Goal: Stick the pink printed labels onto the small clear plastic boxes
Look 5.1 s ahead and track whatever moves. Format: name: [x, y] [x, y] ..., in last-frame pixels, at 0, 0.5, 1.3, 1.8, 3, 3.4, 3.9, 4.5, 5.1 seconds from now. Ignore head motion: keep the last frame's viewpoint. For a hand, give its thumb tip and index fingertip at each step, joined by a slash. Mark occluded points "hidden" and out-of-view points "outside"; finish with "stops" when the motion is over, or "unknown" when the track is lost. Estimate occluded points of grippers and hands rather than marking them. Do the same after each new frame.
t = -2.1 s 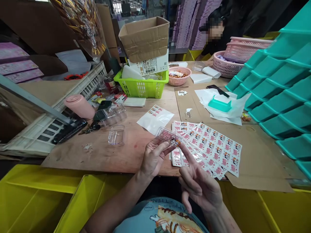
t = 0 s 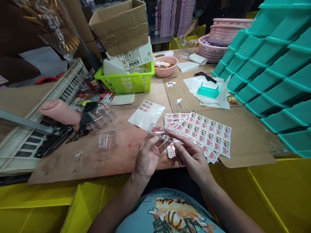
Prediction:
small clear plastic box: [161, 133] [162, 131] [162, 133] [163, 134] [163, 134] [165, 134] [164, 138] [166, 137] [167, 136]
pink printed label: [163, 137] [164, 134] [165, 135] [175, 135] [167, 135] [167, 137] [170, 161] [173, 141] [171, 139]
left hand: [157, 135]/[160, 130] [151, 125]/[162, 125] [153, 129]/[162, 128] [151, 130]/[159, 127] [154, 130]/[162, 129] [156, 131]/[164, 129] [159, 133]/[168, 132] stops
right hand: [176, 143]/[168, 133] [173, 133]/[172, 129] [174, 133]/[171, 132] [184, 134]/[183, 134] [176, 135]/[174, 133] [176, 135]/[174, 135] [181, 168]/[176, 162] [184, 141]/[183, 139] [181, 140]/[181, 138]

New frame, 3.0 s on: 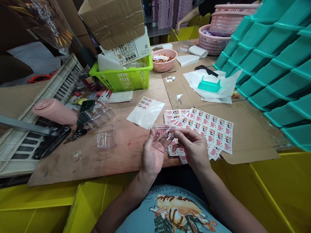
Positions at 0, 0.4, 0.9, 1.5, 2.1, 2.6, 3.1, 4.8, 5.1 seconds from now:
small clear plastic box: [163, 132] [165, 133] [164, 137] [167, 135] [167, 134] [166, 134] [200, 152] hidden hidden
pink printed label: [167, 133] [168, 135] [171, 162] [174, 140] [171, 137] [170, 138] [201, 153] hidden hidden
left hand: [153, 128]/[162, 127] [156, 130]/[163, 128] [159, 132]/[168, 130] [159, 132]/[168, 130] [158, 132]/[169, 129] [165, 133]/[169, 131] [198, 153]/[203, 147] [145, 111]/[137, 105] [152, 116]/[148, 112]
right hand: [176, 133]/[175, 131] [177, 133]/[175, 133] [183, 169]/[178, 163] [186, 140]/[184, 138] [182, 138]/[182, 136] [180, 137]/[179, 136] [214, 157]/[216, 156] unknown

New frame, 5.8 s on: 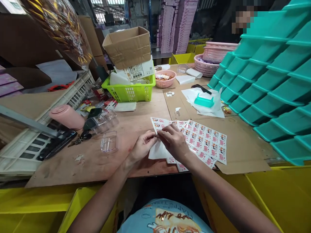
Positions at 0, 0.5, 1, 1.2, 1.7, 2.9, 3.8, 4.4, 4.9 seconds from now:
small clear plastic box: [109, 142] [109, 142] [109, 142] [109, 142] [109, 142] [113, 139] [146, 140] [148, 141] [149, 141]
white backing sheet with a few pink labels: [160, 138] [159, 140] [156, 139] [156, 142] [153, 140] [134, 135] stops
pink printed label: hidden hidden [155, 132] [154, 133] [172, 114] [123, 113] [146, 140] stops
left hand: [160, 137]/[163, 137] [155, 136]/[156, 133] [153, 138]/[153, 137] [153, 138]/[154, 136] [145, 134]/[144, 130] [111, 144]/[116, 142] [147, 144]/[146, 137] [149, 144]/[149, 138] [149, 145]/[150, 138]
right hand: [158, 135]/[156, 134] [157, 133]/[156, 133] [157, 129]/[156, 132] [153, 135]/[152, 137] [173, 113]/[172, 117] [116, 151]/[124, 117] [173, 162]/[154, 142] [172, 156]/[156, 142] [170, 155]/[155, 143]

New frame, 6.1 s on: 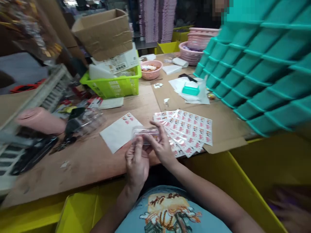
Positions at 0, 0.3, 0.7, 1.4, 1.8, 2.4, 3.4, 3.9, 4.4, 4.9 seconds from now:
small clear plastic box: [146, 135] [164, 139] [276, 177] hidden hidden hidden hidden hidden hidden hidden
white backing sheet with a few pink labels: [121, 132] [121, 132] [121, 132] [121, 132] [125, 129] [146, 144] [145, 148] [133, 130] stops
pink printed label: [147, 138] [162, 148] hidden hidden hidden hidden hidden hidden hidden hidden
pink printed label: hidden hidden hidden hidden hidden hidden [140, 129] [149, 116] [141, 121] [140, 118]
left hand: [141, 139]/[145, 138] [143, 132]/[166, 144] [154, 138]/[159, 136] [160, 140]/[163, 137] [122, 127]/[117, 125] [135, 132]/[136, 132] [140, 134]/[142, 133] [133, 121]/[144, 123] [134, 134]/[142, 121] [104, 124]/[100, 117]
right hand: [146, 134]/[150, 121] [168, 150]/[171, 131] [277, 176]/[288, 169] [224, 137]/[220, 135] [154, 139]/[150, 136] [148, 125]/[152, 129] [141, 132]/[139, 133] [153, 117]/[151, 118] [141, 130]/[139, 131] [146, 126]/[147, 124]

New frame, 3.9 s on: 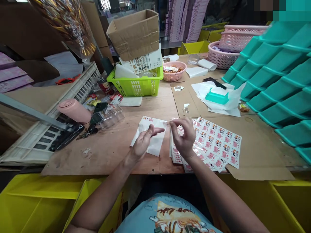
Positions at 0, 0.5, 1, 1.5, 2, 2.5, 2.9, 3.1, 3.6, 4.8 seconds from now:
small clear plastic box: [116, 115] [116, 115] [116, 115] [132, 125] [146, 134] [151, 142] [154, 144] [154, 146] [155, 146] [151, 147]
small clear plastic box: [107, 119] [107, 119] [107, 119] [123, 124] [114, 125] stops
pink printed label: [168, 123] [159, 127] [160, 124] [139, 101] [150, 103] [154, 133] [157, 145] [156, 145] [156, 146] [153, 146]
left hand: [151, 125]/[162, 128] [152, 141]/[160, 126] [123, 123]/[121, 116] [130, 137]/[128, 112] [132, 125]/[138, 127] [141, 137]/[147, 133] [144, 141]/[150, 135] [146, 144]/[151, 137] [147, 145]/[152, 140] [148, 145]/[152, 143]
right hand: [172, 125]/[170, 125] [158, 136]/[155, 137] [165, 133]/[165, 131] [134, 135]/[137, 107] [149, 145]/[146, 110] [162, 139]/[160, 138] [166, 146]/[163, 146] [162, 147]/[163, 148] [161, 149]/[164, 153] [159, 149]/[160, 153]

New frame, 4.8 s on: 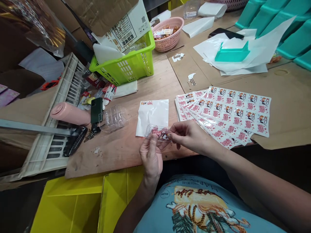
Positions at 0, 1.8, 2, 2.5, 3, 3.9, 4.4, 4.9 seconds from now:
small clear plastic box: [158, 135] hidden hidden [257, 160] [275, 174] hidden hidden hidden
pink printed label: [160, 135] hidden hidden [251, 159] [266, 171] hidden hidden hidden

